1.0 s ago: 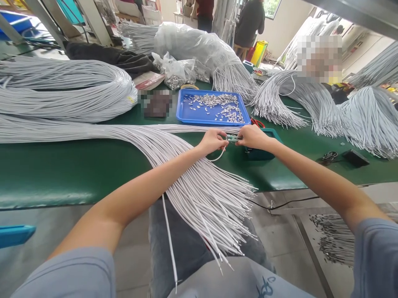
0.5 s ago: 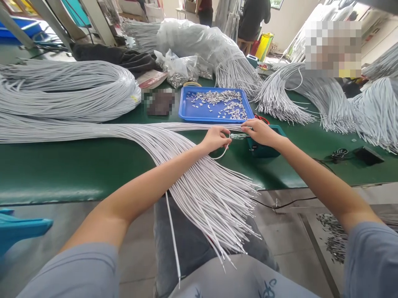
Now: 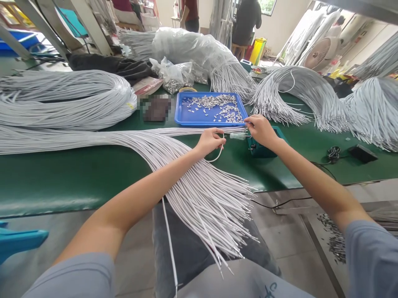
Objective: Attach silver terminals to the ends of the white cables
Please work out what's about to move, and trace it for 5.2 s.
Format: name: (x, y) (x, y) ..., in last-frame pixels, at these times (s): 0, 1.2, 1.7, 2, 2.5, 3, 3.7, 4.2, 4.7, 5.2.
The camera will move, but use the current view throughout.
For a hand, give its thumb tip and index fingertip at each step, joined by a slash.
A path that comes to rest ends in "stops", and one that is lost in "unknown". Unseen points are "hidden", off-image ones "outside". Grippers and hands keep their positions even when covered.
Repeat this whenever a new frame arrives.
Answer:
white cable: (216, 159) (221, 156) (223, 155) (224, 154) (224, 153) (223, 151) (226, 163) (229, 170) (227, 174) (242, 170)
left hand: (226, 141)/(225, 135) (232, 143)/(230, 142) (233, 143)/(230, 141) (232, 142)/(230, 142) (232, 141)/(231, 143) (231, 140)/(231, 143) (239, 176)/(241, 180) (208, 128)/(208, 131) (197, 130)/(201, 133) (239, 164)/(235, 167)
right hand: (246, 123)/(240, 124) (229, 136)/(230, 127) (233, 132)/(229, 127) (236, 131)/(229, 127) (236, 132)/(228, 131) (237, 131)/(230, 132) (234, 136)/(228, 135) (223, 160)/(217, 165) (221, 166)/(213, 170) (219, 159)/(216, 163)

